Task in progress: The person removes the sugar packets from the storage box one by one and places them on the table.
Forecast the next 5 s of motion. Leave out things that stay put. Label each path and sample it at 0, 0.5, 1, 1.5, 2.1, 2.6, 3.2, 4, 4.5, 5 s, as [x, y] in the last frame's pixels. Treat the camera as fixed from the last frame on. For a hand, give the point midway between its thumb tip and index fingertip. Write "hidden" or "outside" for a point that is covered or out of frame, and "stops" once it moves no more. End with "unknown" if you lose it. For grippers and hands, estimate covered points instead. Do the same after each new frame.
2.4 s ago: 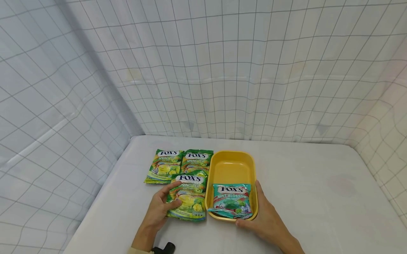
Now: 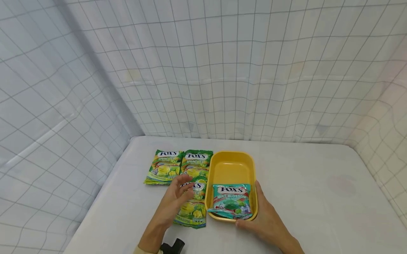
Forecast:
teal Fox's mint candy packet: [231, 202] [231, 202] [231, 202] [231, 202] [232, 201] [233, 199] [233, 199] [234, 195] stops
left hand: [186, 182] [190, 181] [204, 182] [216, 186] [218, 187] [220, 185] [219, 183] [227, 183] [230, 189] [226, 186]

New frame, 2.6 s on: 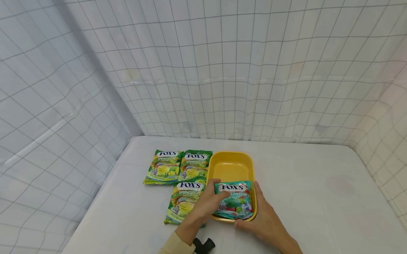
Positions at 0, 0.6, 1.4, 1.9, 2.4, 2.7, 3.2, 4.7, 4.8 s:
teal Fox's mint candy packet: [232, 200] [232, 199] [233, 196] [233, 195] [232, 193] [230, 191] [220, 188] [164, 190] [159, 190]
left hand: [219, 185] [218, 183] [227, 184] [229, 189] [226, 187] [221, 184] [211, 181] [154, 183] [150, 183]

